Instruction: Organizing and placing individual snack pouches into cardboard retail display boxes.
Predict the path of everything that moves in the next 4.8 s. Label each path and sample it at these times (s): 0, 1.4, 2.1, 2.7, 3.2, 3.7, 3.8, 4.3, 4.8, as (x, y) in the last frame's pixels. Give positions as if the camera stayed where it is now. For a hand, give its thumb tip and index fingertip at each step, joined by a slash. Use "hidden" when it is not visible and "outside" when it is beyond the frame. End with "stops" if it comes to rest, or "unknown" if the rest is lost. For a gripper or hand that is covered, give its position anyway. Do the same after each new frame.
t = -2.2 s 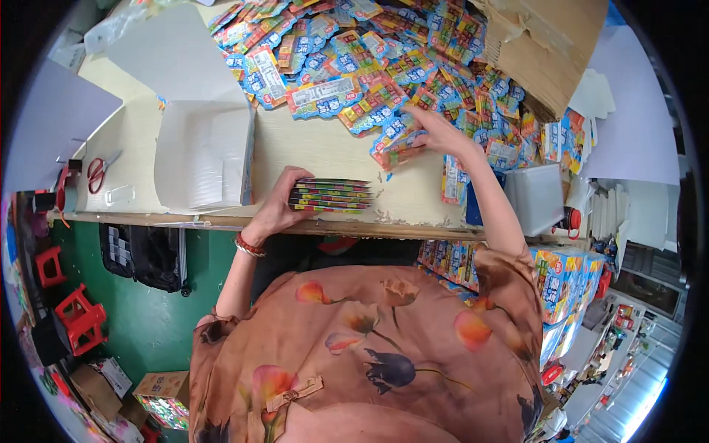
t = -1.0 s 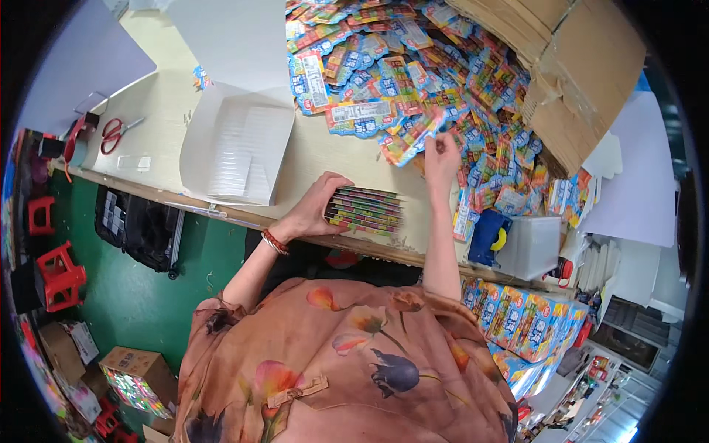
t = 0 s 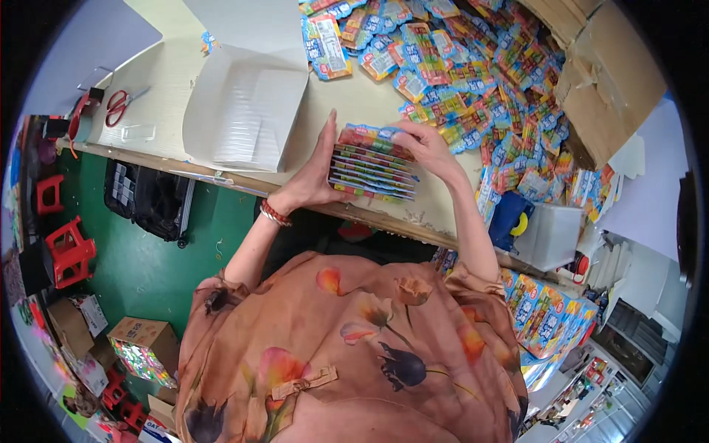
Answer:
white cardboard display box: (246, 111) (246, 111) (295, 116) (293, 121) (295, 120) (300, 121) (304, 116) (299, 68) (283, 52)
stack of colorful snack pouches: (373, 171) (321, 146) (299, 135) (298, 136) (298, 142) (311, 157) (314, 156) (309, 93) (297, 80)
left hand: (356, 195)/(331, 113) (299, 195)/(295, 121) (275, 162)/(291, 105) (279, 172)/(283, 97) (288, 156)/(287, 96) (297, 201)/(310, 112) (296, 203)/(316, 130) (284, 122)/(300, 66) (290, 126)/(290, 49)
right hand: (398, 137)/(388, 137) (447, 121)/(418, 78) (352, 147)/(364, 96) (345, 147)/(346, 113) (335, 163)/(334, 160) (340, 155)/(353, 131) (344, 125)/(382, 89) (351, 63)/(354, 31) (392, 2)/(403, 8)

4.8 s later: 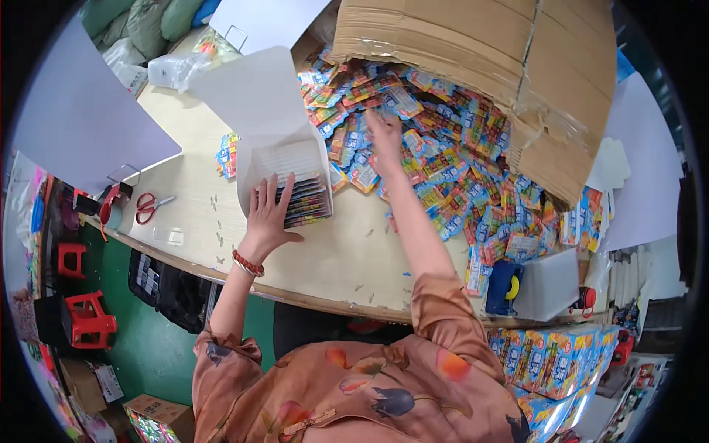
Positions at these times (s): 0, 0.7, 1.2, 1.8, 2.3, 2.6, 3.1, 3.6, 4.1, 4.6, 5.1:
stack of colorful snack pouches: hidden hidden (405, 131) (426, 192) (410, 230) (404, 225) (408, 232) (383, 254) (375, 259) (378, 264) (380, 268)
left hand: (299, 239)/(290, 174) (327, 254)/(316, 217) (362, 248)/(363, 218) (398, 192)/(381, 171) (394, 230)/(385, 222) (393, 231)/(378, 223) (389, 232)/(339, 191) (375, 278)/(340, 224) (366, 276)/(337, 225) (364, 280)/(352, 237) (369, 286)/(357, 233)
right hand: (368, 114)/(379, 115) (359, 83)/(387, 91) (414, 130)/(441, 129) (446, 192)/(457, 185) (424, 231)/(436, 209) (408, 233)/(418, 214) (427, 243)/(429, 212) (409, 269)/(412, 223) (400, 285)/(401, 215) (431, 245)/(425, 229) (402, 262)/(402, 250)

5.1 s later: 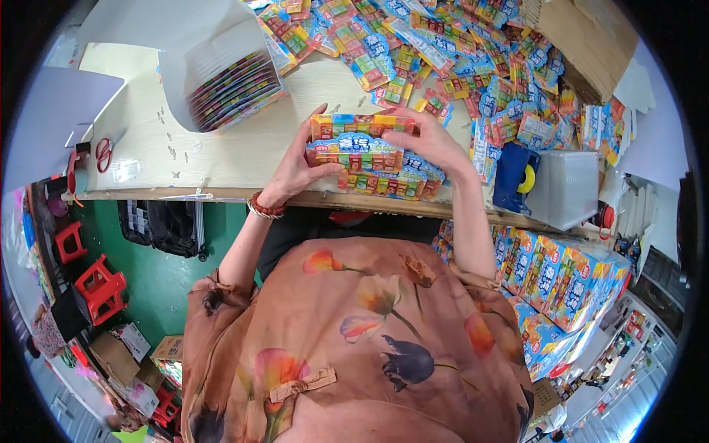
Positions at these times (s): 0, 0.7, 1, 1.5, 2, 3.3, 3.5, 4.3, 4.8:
stack of colorful snack pouches: (357, 144) (364, 151) (368, 150) (388, 165) (389, 164) (390, 156) (392, 158) (395, 173) (378, 164)
left hand: (344, 168)/(323, 105) (350, 161)/(352, 122) (349, 163)/(347, 127) (363, 196)/(356, 117) (355, 194)/(361, 121) (369, 164)/(361, 96) (365, 190)/(364, 103) (360, 202)/(384, 160) (344, 176)/(351, 128)
right hand: (384, 135)/(385, 122) (464, 91)/(453, 83) (456, 170)/(447, 159) (383, 181)/(381, 172) (410, 198)/(416, 172) (377, 180)/(368, 168) (365, 178)/(360, 160) (425, 202)/(417, 141) (402, 192)/(393, 154)

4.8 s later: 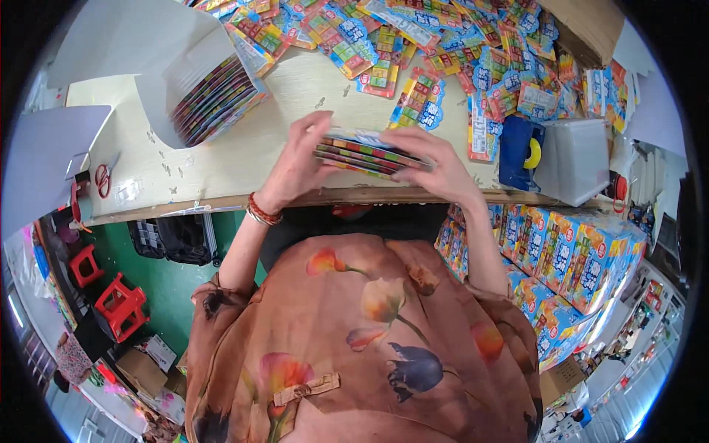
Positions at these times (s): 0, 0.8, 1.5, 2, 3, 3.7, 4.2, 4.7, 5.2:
stack of colorful snack pouches: (371, 155) (359, 149) (358, 153) (359, 146) (335, 171) (346, 166) (347, 168) (348, 168) (350, 161)
colorful snack pouch: (418, 102) (418, 102) (418, 102) (418, 102) (418, 102) (399, 109) (425, 106) (360, 137) (374, 105)
left hand: (339, 171)/(337, 121) (344, 172)/(330, 109) (348, 177)/(311, 92) (347, 174)/(321, 89) (325, 192)/(286, 125) (327, 186)/(323, 140) (332, 190)/(329, 138) (332, 190)/(333, 139) (331, 186)/(325, 119)
right hand: (400, 181)/(385, 143) (427, 117)/(418, 113) (383, 148)/(383, 141) (388, 135)/(386, 129) (359, 139)/(339, 140) (429, 121)/(430, 98) (436, 118)/(436, 104) (378, 143)/(370, 96) (395, 102)/(389, 91)

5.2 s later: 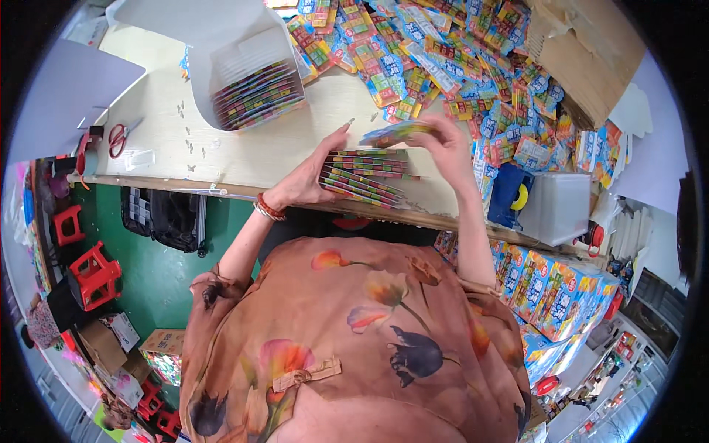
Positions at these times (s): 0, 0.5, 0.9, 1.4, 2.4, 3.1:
stack of colorful snack pouches: (363, 177) (371, 173) (351, 168) (346, 163) stops
colorful snack pouch: (397, 134) (379, 150) hidden hidden hidden hidden
left hand: (342, 197)/(350, 136) (350, 199)/(342, 118) (338, 193)/(319, 122) (329, 193)/(307, 120) (327, 190)/(315, 123) (329, 192)/(301, 120)
right hand: (413, 135)/(410, 125) (426, 173)/(411, 151) (421, 166)/(398, 131) (397, 159)/(393, 132) (386, 163)/(386, 135) (385, 159)/(386, 137)

